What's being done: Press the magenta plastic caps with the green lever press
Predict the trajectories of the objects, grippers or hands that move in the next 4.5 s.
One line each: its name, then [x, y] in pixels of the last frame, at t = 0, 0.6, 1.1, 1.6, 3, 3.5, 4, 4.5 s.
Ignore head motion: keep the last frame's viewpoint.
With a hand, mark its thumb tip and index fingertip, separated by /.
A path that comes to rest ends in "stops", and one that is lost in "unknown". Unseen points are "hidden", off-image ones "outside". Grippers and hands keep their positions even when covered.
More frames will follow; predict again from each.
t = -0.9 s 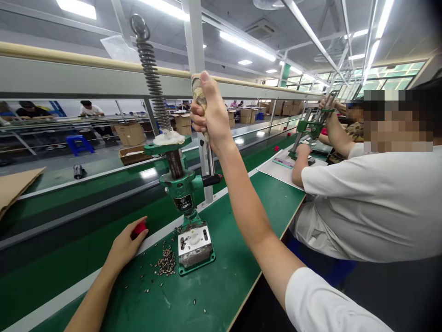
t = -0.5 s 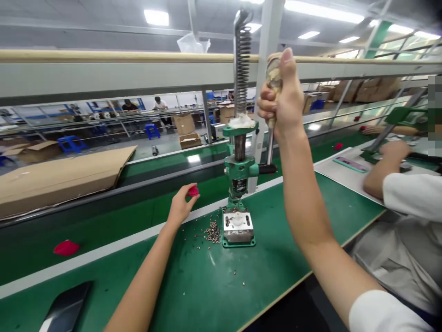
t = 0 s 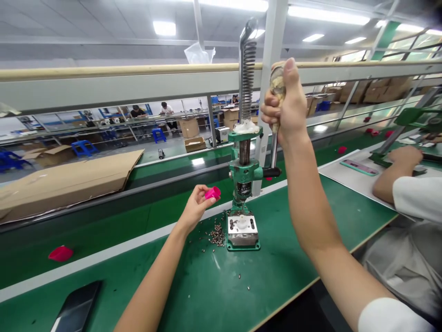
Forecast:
magenta plastic cap: [213, 194] [237, 207] [244, 209] [234, 216] [140, 202] [142, 217] stops
magenta plastic cap: hidden hidden hidden [43, 315] [43, 315] [43, 315] [189, 209] [239, 209]
left hand: [216, 198]/[212, 187] [240, 214]/[239, 204] [246, 218]/[245, 206] [249, 223]/[247, 212] [180, 198]/[179, 192] [86, 264]/[62, 273] [197, 212]/[190, 202] [244, 214]/[240, 206]
right hand: [289, 58]/[277, 72] [288, 60]/[276, 72] [287, 55]/[276, 73] [293, 281]/[288, 280] unknown

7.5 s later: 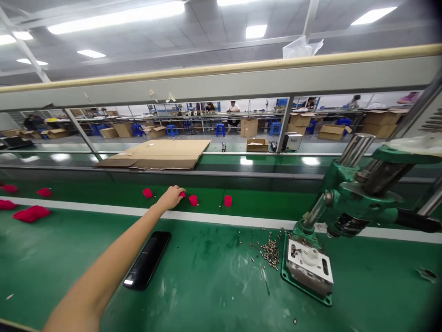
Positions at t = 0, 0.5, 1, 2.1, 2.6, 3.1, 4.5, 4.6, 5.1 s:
green lever press: [359, 203] [359, 203] [359, 203] [359, 203] [359, 203] hidden [336, 189] [336, 186] [346, 188]
magenta plastic cap: [182, 195] [190, 183] [201, 204] stops
magenta plastic cap: [193, 199] [193, 199] [178, 198] [340, 244] [359, 249] [325, 248] [333, 278] [331, 273] [328, 277]
left hand: [186, 197]/[186, 195] [189, 189]/[186, 178] [180, 199]/[181, 193] [327, 252]/[320, 230] [340, 255]/[330, 236] [328, 262]/[324, 250] [330, 261]/[325, 243] [330, 261]/[325, 244] [338, 256]/[331, 238]

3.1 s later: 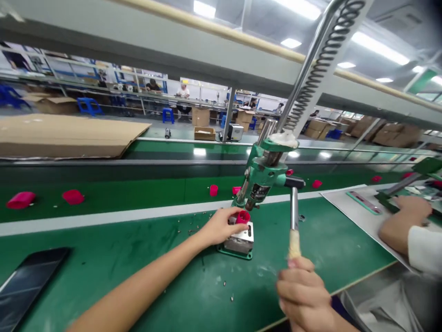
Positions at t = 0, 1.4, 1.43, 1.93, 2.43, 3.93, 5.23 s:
magenta plastic cap: [242, 218] [240, 241] [239, 237] [232, 242] [221, 241] [149, 199] [149, 199]
magenta plastic cap: [213, 190] [213, 190] [213, 190] [213, 190] [213, 190] hidden [239, 211]
left hand: [249, 228]/[248, 220] [250, 227]/[249, 214] [250, 227]/[249, 215] [254, 222]/[253, 209] [246, 220]/[239, 208] [149, 197]/[145, 188] [243, 219]/[246, 207]

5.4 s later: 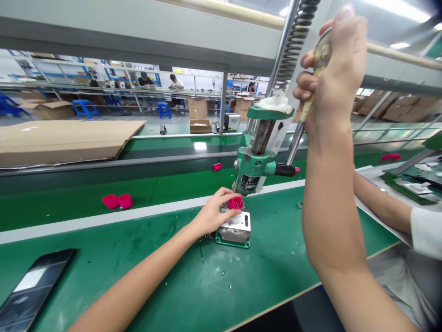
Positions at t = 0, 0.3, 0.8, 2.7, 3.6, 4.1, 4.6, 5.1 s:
magenta plastic cap: [235, 204] [239, 205] [232, 211] [229, 222] [205, 194] stops
magenta plastic cap: hidden [228, 183] [228, 183] [228, 183] [164, 195] [238, 205] [240, 205] [236, 208]
left hand: [241, 211]/[242, 199] [245, 213]/[246, 203] [244, 216]/[244, 209] [246, 213]/[241, 203] [168, 197]/[165, 194] [243, 215]/[242, 203] stops
right hand: [352, 9]/[329, 37] [343, 11]/[325, 38] [283, 316]/[286, 304] unknown

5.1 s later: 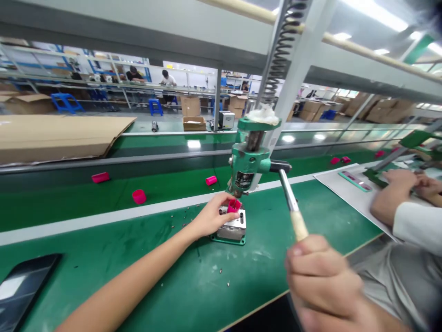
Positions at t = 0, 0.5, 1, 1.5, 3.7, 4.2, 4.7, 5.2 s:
green lever press: [248, 161] [249, 160] [252, 159] [249, 156] [252, 170] stops
magenta plastic cap: [233, 206] [233, 211] [231, 209] [230, 208] [177, 174] [116, 198] [217, 184] [191, 184]
left hand: [241, 214]/[239, 203] [242, 215]/[240, 204] [241, 214]/[241, 204] [242, 212]/[240, 201] [185, 179]/[184, 173] [127, 197]/[114, 195] [216, 194]/[214, 179] [195, 185]/[193, 179]

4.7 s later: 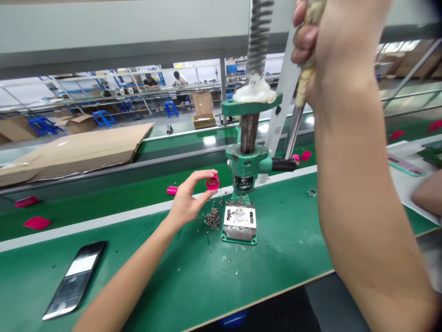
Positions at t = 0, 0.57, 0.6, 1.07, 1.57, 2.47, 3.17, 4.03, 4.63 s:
green lever press: [247, 166] [247, 166] [247, 166] [247, 166] [244, 169] [248, 164] [247, 157] [331, 176] [256, 170]
magenta plastic cap: [213, 183] [199, 181] [198, 181] [141, 200] stops
left hand: [217, 191]/[214, 176] [204, 182]/[202, 176] [203, 183]/[201, 178] [260, 155]/[246, 130] [263, 136]/[257, 137] [270, 140]/[257, 131] [263, 139]/[257, 136] [403, 168]/[362, 132] [279, 150]/[269, 141]

